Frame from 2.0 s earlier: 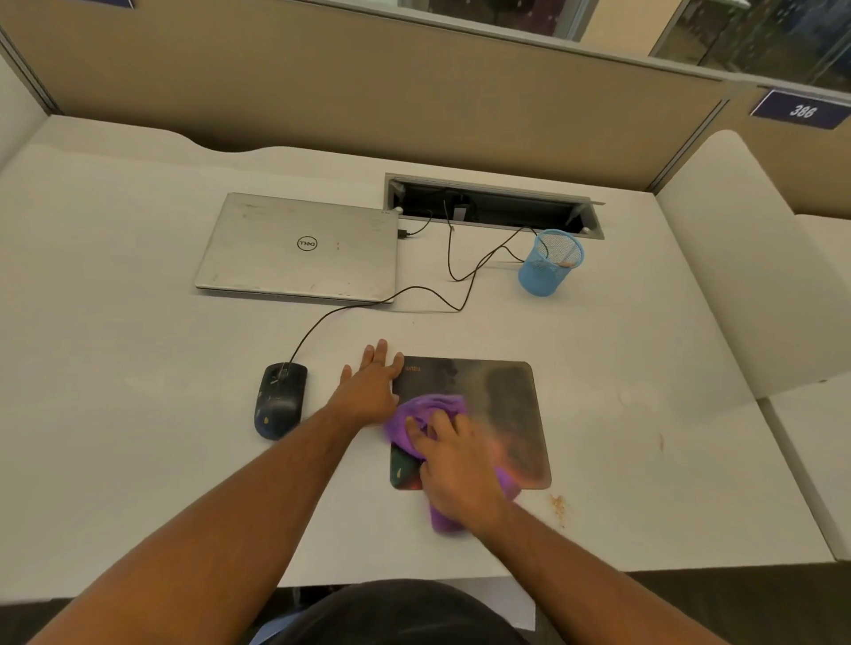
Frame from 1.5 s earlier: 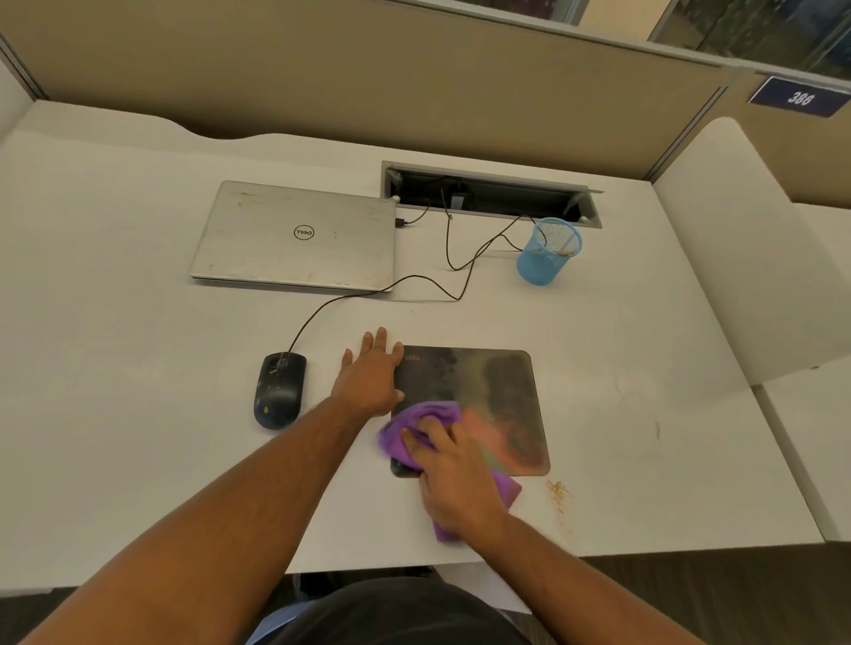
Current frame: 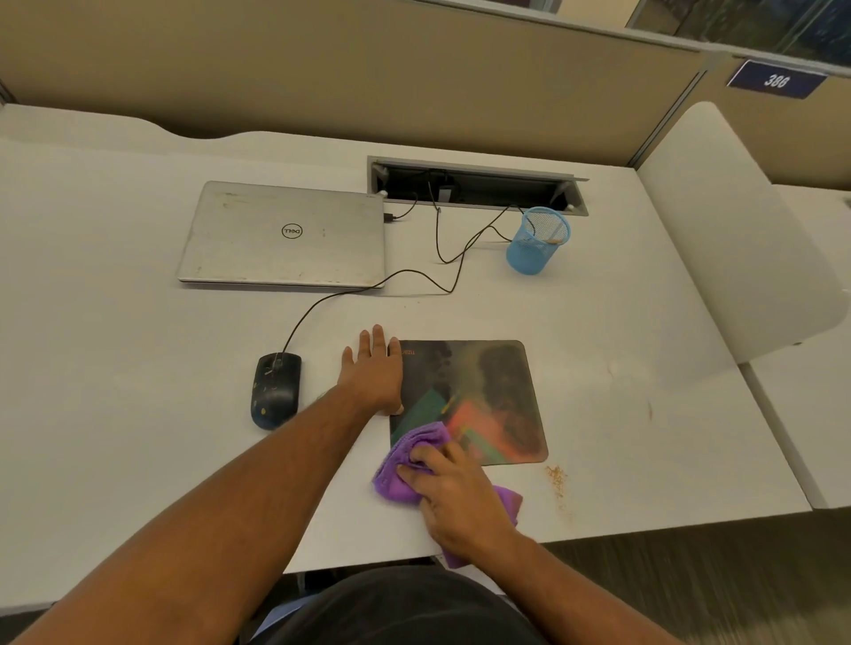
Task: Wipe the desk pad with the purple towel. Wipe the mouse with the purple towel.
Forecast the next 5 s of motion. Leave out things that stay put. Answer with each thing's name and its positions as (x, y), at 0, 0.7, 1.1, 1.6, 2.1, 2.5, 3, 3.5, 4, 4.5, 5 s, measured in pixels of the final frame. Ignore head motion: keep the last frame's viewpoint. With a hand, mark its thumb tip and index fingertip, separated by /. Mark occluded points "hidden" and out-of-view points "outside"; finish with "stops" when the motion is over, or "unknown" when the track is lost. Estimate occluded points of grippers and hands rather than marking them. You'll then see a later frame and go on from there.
purple towel: (436, 487) (496, 398) (453, 401) (452, 390) (453, 396) (516, 383) (546, 443) (622, 555) (579, 472) (333, 388) (318, 376)
left hand: (393, 406)/(389, 336) (399, 405)/(405, 341) (413, 434)/(405, 344) (414, 437)/(406, 343) (415, 436)/(404, 342) (415, 437)/(403, 342) (416, 436)/(403, 343) (417, 436)/(404, 341) (409, 422)/(391, 338) (287, 445)/(253, 352) (286, 433)/(258, 342)
right hand: (414, 499)/(399, 472) (486, 388)/(498, 361) (442, 397)/(446, 359) (430, 392)/(436, 346) (431, 402)/(448, 354) (485, 390)/(512, 360) (521, 461)/(556, 423) (577, 578)/(626, 526) (576, 474)/(597, 435) (312, 356)/(312, 352) (288, 365)/(274, 353)

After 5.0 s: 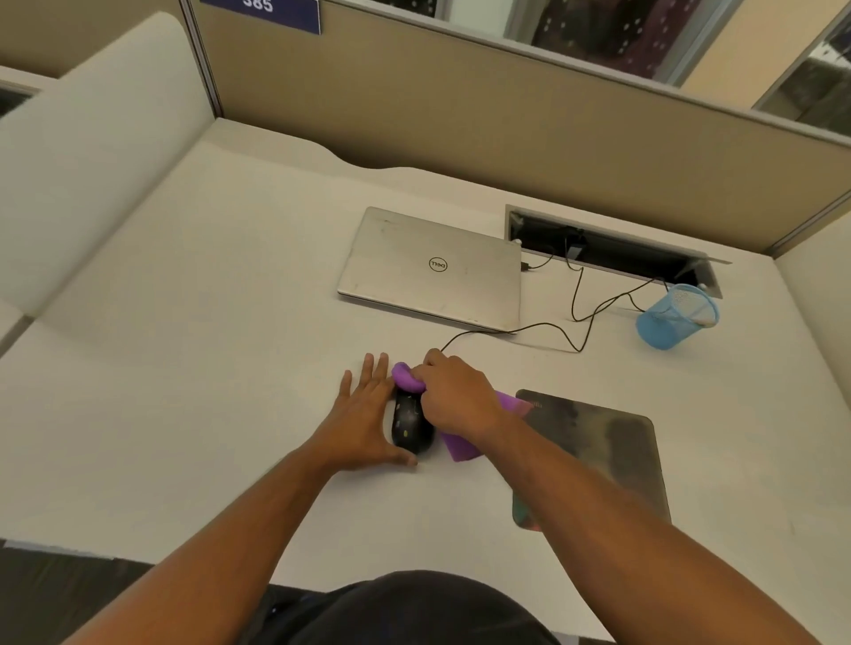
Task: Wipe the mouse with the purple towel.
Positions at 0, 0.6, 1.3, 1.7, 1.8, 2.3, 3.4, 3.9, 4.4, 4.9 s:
purple towel: (455, 410) (461, 409) (443, 416) (442, 414) (442, 413) (445, 422) (438, 438) (441, 445) (449, 443) (476, 402)
right hand: (430, 393)/(415, 378) (439, 393)/(414, 371) (421, 417)/(398, 396) (426, 401)/(404, 378) (417, 416)/(401, 386) (420, 379)/(415, 376) (417, 450)/(401, 430) (414, 463)/(412, 452) (440, 456)/(440, 447) (444, 410)/(439, 392)

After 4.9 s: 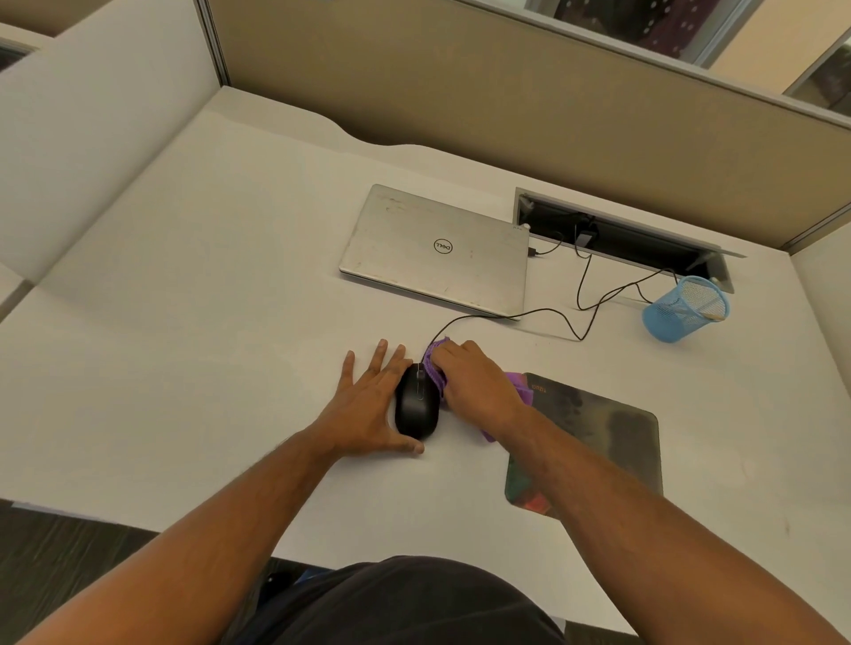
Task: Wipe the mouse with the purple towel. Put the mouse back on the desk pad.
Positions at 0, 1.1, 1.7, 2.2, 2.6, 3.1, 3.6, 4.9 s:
purple towel: (475, 387) (468, 369) (456, 551) outside (791, 526) (736, 487) (739, 492) (744, 495)
black wired mouse: (418, 402) (405, 333) (422, 397) (435, 414) (426, 412) (422, 409) (440, 414) (437, 409)
dark colorful desk pad: (588, 455) (588, 455) (588, 455) (588, 455) (588, 455) (588, 455) (588, 455) (581, 425)
left hand: (426, 448)/(409, 354) (415, 371)/(403, 312) (434, 449)/(421, 366) (447, 468)/(434, 372) (439, 466)/(429, 371) (442, 462)/(424, 366) (490, 410)/(478, 359) (528, 349)/(541, 349)
right hand: (442, 393)/(438, 375) (454, 374)/(467, 333) (471, 560)/(445, 551) outside (820, 530)/(810, 485) (731, 487)/(754, 466) (727, 469)/(757, 460) (658, 385)/(654, 383)

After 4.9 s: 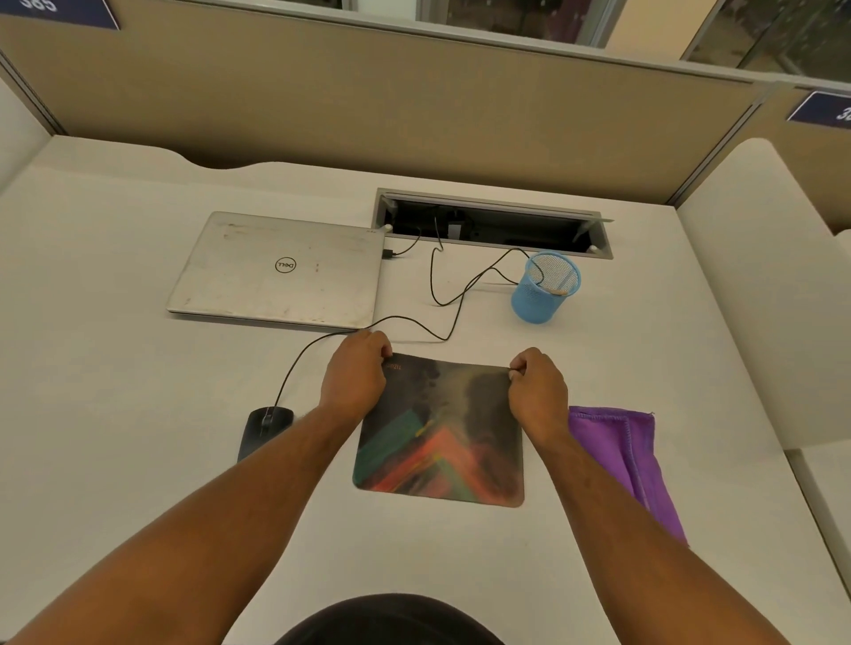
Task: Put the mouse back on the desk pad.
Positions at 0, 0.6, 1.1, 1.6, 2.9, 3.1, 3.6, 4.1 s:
black wired mouse: (263, 440) (263, 440) (263, 440) (263, 440) (378, 422) (431, 418) stops
left hand: (374, 359)/(386, 358) (384, 360)/(390, 355) (383, 371)/(384, 353) (288, 376)/(297, 353) (222, 432)/(240, 397) (221, 434)/(239, 399) (218, 435)/(238, 397) (300, 396)/(296, 361)
right hand: (520, 373)/(514, 371) (516, 362)/(513, 356) (499, 380)/(510, 367) (336, 435)/(360, 407) (360, 431)/(403, 402) (411, 418)/(452, 400) (417, 410)/(458, 393) (427, 395)/(464, 368)

